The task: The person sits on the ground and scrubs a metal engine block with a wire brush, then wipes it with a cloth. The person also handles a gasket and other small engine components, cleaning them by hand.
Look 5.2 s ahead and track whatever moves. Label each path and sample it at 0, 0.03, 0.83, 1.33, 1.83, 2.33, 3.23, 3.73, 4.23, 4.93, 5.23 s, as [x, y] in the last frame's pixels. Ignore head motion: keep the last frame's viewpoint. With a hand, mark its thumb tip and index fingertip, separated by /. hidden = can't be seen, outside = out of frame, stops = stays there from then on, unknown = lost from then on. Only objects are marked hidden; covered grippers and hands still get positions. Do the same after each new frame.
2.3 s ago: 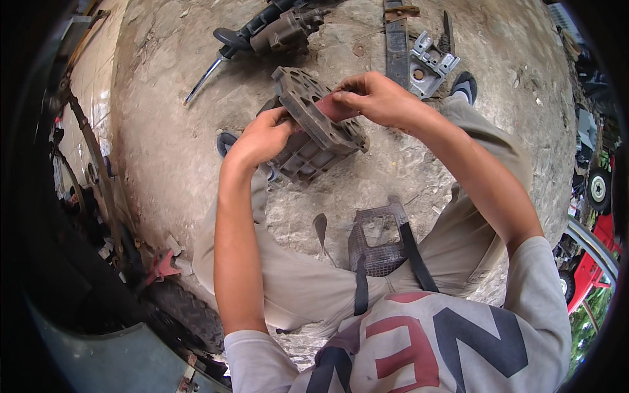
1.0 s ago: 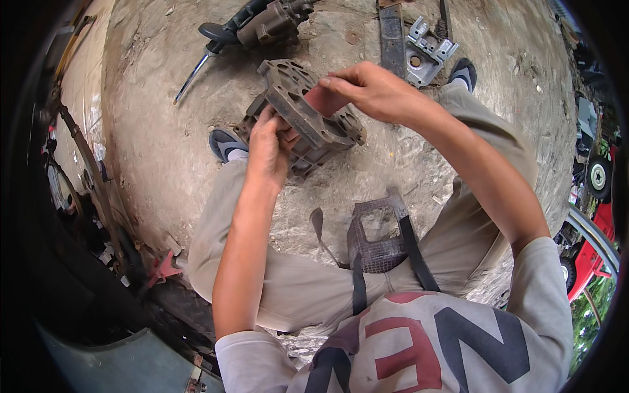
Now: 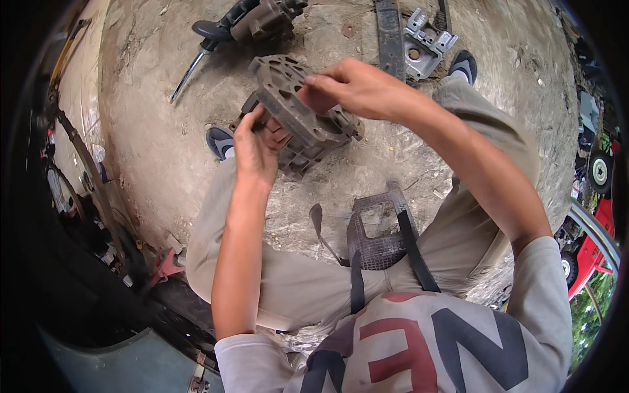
reddish sandpaper strip: [313, 98] [310, 98] [324, 88] [327, 85] [327, 84] [313, 91] [291, 98] [287, 97] [297, 98] [297, 100] [319, 89]
left hand: [254, 104]/[278, 97] [251, 103]/[276, 96] [234, 88]/[283, 83] [230, 87]/[283, 83] [233, 82]/[280, 77] [215, 90]/[264, 86] [209, 103]/[265, 94] [212, 105]/[248, 103] [234, 101]/[250, 91] [261, 112]/[267, 102] [284, 108]/[280, 93]
right hand: [304, 82]/[308, 92] [302, 82]/[307, 93] [320, 66]/[315, 83] [318, 63]/[322, 74] [318, 60]/[321, 76] [302, 71]/[314, 78] [280, 81]/[289, 95] [279, 84]/[287, 94] [290, 78]/[297, 90] [284, 89]/[296, 97] [303, 80]/[302, 91]

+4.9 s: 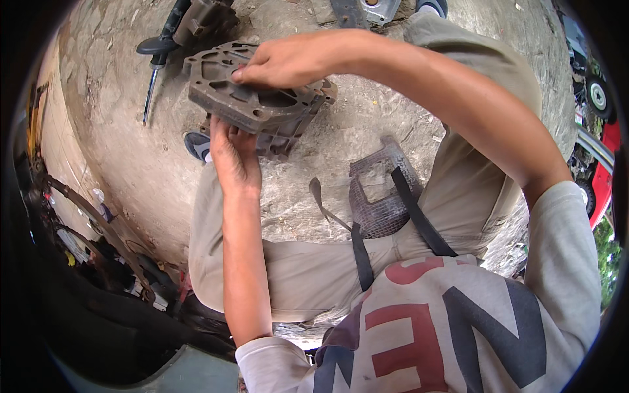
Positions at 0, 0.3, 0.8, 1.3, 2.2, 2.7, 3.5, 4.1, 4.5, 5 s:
reddish sandpaper strip: [252, 84] [270, 66] [261, 72] [259, 77] [294, 56] [293, 42] [288, 51] [285, 58] [276, 68] [275, 58]
left hand: [218, 109]/[225, 96] [238, 97]/[234, 82] [230, 105]/[222, 90] [202, 111]/[194, 102] [208, 36]/[214, 39] [207, 39]/[212, 37] [202, 35]/[209, 37] [206, 40]/[211, 38] [207, 40]/[214, 40] [207, 40]/[216, 43]
right hand: [229, 80]/[251, 81] [245, 63]/[253, 74] [233, 62]/[253, 68] [235, 72]/[252, 76] [247, 53]/[262, 58] [245, 49]/[266, 55] [244, 50]/[260, 59] [242, 47]/[257, 63] [241, 60]/[272, 68] [232, 48]/[260, 63]

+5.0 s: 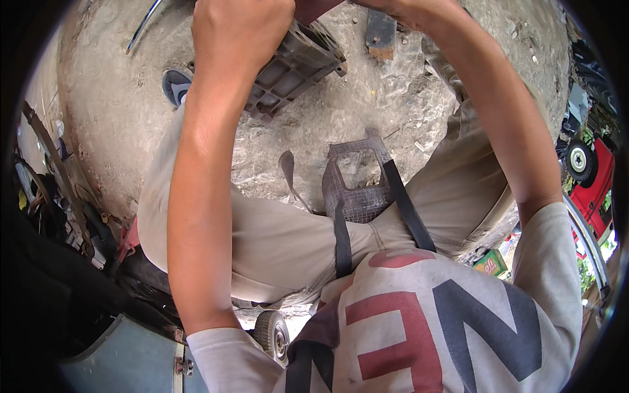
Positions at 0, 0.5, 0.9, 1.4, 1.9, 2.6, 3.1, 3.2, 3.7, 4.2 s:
reddish sandpaper strip: [314, 9] [303, 18] [309, 15] [310, 13] [310, 11] [315, 13] [309, 19] stops

